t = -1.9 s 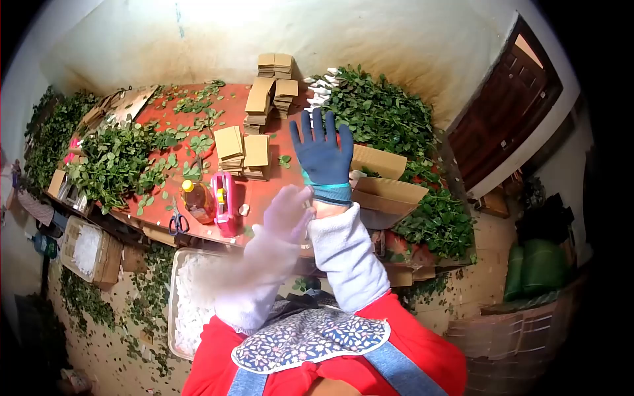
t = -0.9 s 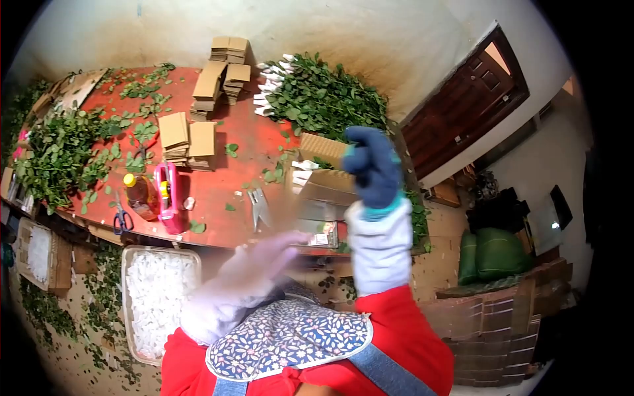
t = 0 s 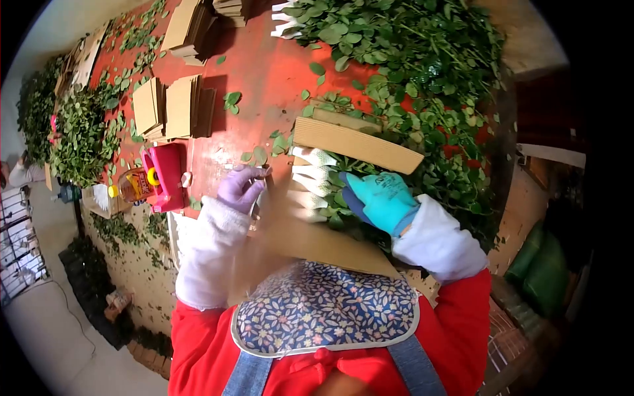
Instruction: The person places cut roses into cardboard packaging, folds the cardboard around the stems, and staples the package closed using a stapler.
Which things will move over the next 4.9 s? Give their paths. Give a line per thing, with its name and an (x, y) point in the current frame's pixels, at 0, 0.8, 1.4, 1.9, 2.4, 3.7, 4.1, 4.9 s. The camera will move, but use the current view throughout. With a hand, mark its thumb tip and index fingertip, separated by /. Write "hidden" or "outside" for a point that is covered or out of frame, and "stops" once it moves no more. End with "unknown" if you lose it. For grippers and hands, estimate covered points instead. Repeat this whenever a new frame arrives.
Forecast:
bunch of pink roses: (342, 183) (334, 178) (339, 179) (331, 179) (332, 182) (339, 186) (346, 183) (359, 105)
white mesh bud sleeves: (310, 178) (277, 165) (306, 159) (304, 179) (291, 196) (196, 232) hidden hidden
left hand: (264, 184)/(265, 174) (264, 162)/(261, 161) (298, 153)/(292, 156) (294, 186)/(296, 167) (277, 193)/(277, 187) (193, 241)/(193, 235) (190, 244)/(183, 234) (285, 302)/(283, 300)
right hand: (354, 197)/(352, 181) (347, 180)/(341, 164) (350, 171)/(351, 151) (337, 194)/(338, 176) (330, 203)/(332, 191) (322, 214)/(327, 212) (326, 217)/(335, 215) (329, 225)/(324, 213)

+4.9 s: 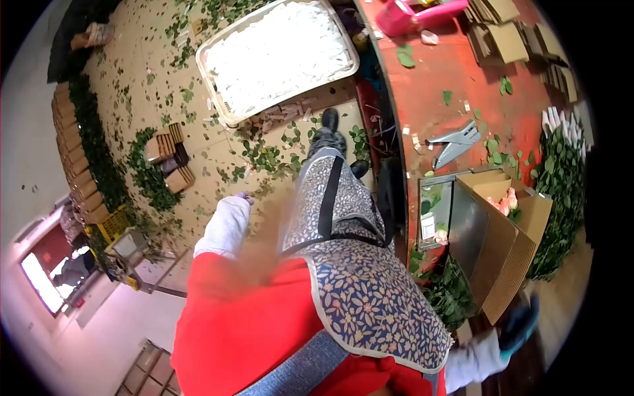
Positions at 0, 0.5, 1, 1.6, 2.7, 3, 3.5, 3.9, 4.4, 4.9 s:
bunch of pink roses: (509, 205) (509, 205) (509, 205) (509, 205) (509, 205) (509, 205) (509, 205) (503, 225) (497, 221) (493, 218)
left hand: (253, 199)/(250, 193) (267, 115)/(266, 109) (289, 103)/(287, 100) (278, 89)/(277, 88) (305, 124)/(310, 109) (380, 187)/(394, 172) (535, 171)/(539, 176) (528, 209)/(531, 209) (522, 218)/(521, 211) (513, 210)/(513, 205)
right hand: (450, 262)/(449, 242) (318, 102)/(323, 97) (310, 90)/(316, 92) (286, 84)/(276, 82) (348, 162)/(355, 147) (467, 367)/(482, 351) (531, 289)/(536, 278) (518, 250)/(519, 244) (505, 244)/(502, 245) (501, 240)/(498, 242)

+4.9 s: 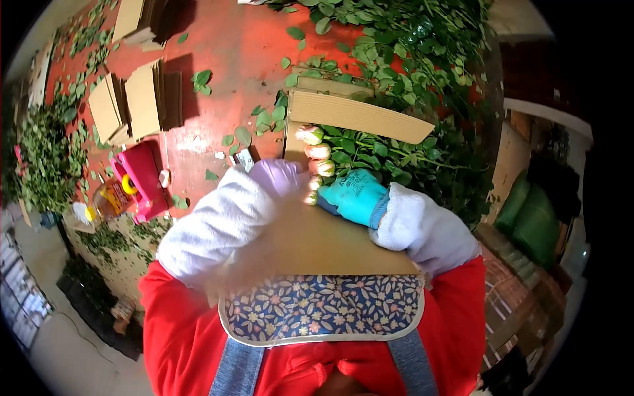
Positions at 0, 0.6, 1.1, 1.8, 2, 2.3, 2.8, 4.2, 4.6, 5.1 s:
bunch of pink roses: (342, 161) (334, 172) (324, 158) (327, 166) (328, 166) (338, 168) (339, 168) (344, 173) stops
left hand: (299, 189)/(298, 182) (305, 190)/(320, 180) (311, 194)/(321, 181) (314, 192)/(319, 178) (322, 194)/(330, 179) (335, 172)/(334, 158) (312, 183)/(328, 166) (280, 166)/(297, 162) (310, 177)/(330, 157) (315, 174)/(332, 160)
right hand: (332, 200)/(336, 200) (348, 176)/(353, 174) (330, 170)/(332, 166) (339, 159)/(342, 154) (341, 160)/(344, 154) (353, 165)/(347, 153) (358, 146)/(356, 133) (355, 156)/(356, 141) (362, 154)/(356, 134) (358, 155)/(356, 140)

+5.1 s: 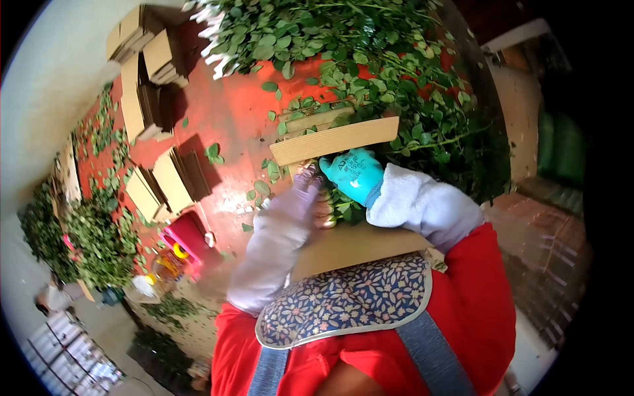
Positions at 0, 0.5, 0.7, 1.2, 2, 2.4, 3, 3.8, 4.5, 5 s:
small cardboard rectangle: (172, 181) (172, 181) (172, 181) (172, 181) (172, 181) (174, 175) (318, 190) (327, 189) (332, 190) (319, 196)
large corrugated cardboard sheet: (355, 247) (355, 247) (356, 216) (340, 184) (318, 200) (351, 194) stops
left hand: (312, 199)/(321, 183) (315, 195)/(316, 176) (314, 193)/(320, 176) (319, 215)/(331, 198) (263, 214)/(264, 202) (202, 200)/(176, 182) (303, 224)/(306, 215) (296, 192)/(289, 187) (315, 178)/(301, 167) (312, 175)/(301, 161)
right hand: (341, 170)/(335, 159) (426, 247)/(403, 225) (402, 220)/(395, 203) (386, 149)/(387, 140) (326, 200)/(314, 176) (327, 199)/(316, 175) (339, 191)/(326, 179) (334, 181)/(344, 185) (332, 179)/(345, 187) (347, 215)/(330, 186)

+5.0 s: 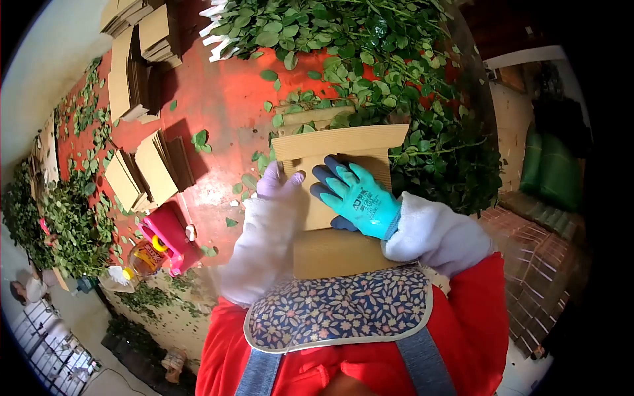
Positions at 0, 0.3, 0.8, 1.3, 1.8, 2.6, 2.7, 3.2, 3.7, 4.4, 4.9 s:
rose with white mesh sleeve: hidden hidden hidden hidden hidden hidden hidden hidden (313, 33) (358, 40) (387, 218)
left hand: (301, 174)/(290, 158) (296, 175)/(287, 157) (305, 204)/(303, 181) (313, 206)/(309, 166) (331, 214)/(324, 165) (292, 213)/(297, 187) (295, 212)/(295, 183) (309, 212)/(300, 166) (305, 213)/(292, 173) (303, 212)/(301, 182) (288, 212)/(300, 180)
right hand: (336, 217)/(321, 186) (335, 217)/(321, 186) (336, 210)/(324, 182) (337, 214)/(327, 185) (342, 220)/(331, 191) (331, 218)/(317, 184) (343, 223)/(331, 188) (375, 248)/(363, 227) (315, 32)/(312, 28) (401, 56)/(395, 42) (425, 217)/(417, 204)

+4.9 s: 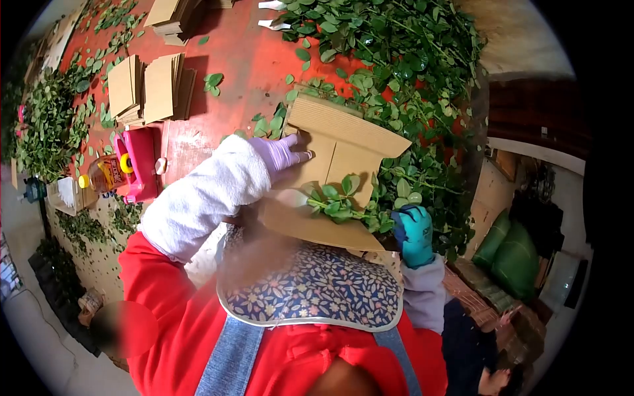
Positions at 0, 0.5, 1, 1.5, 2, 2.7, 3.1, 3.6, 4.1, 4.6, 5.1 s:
rose with white mesh sleeve: hidden hidden (353, 37) (387, 30) (378, 23) (376, 196) (370, 202) (369, 204) (353, 200) stops
rose with white mesh sleeve: hidden (351, 35) (351, 35) (357, 69) (348, 82) stops
left hand: (286, 178)/(308, 153) (298, 205)/(311, 153) (297, 204)/(311, 154) (298, 206)/(309, 153) (298, 207)/(313, 153) (299, 202)/(310, 143) (294, 200)/(308, 142) (298, 204)/(305, 189) (304, 203)/(316, 187) (297, 190)/(305, 174) (289, 200)/(306, 173)
right hand: (399, 226)/(397, 213) (434, 178)/(424, 170) (359, 61)/(363, 55) (412, 68)/(410, 58) (424, 66)/(412, 47) (410, 212)/(405, 201) (401, 218)/(394, 206) (402, 210)/(399, 188) (347, 184)/(344, 182) (331, 200)/(331, 190) (330, 193)/(328, 186)

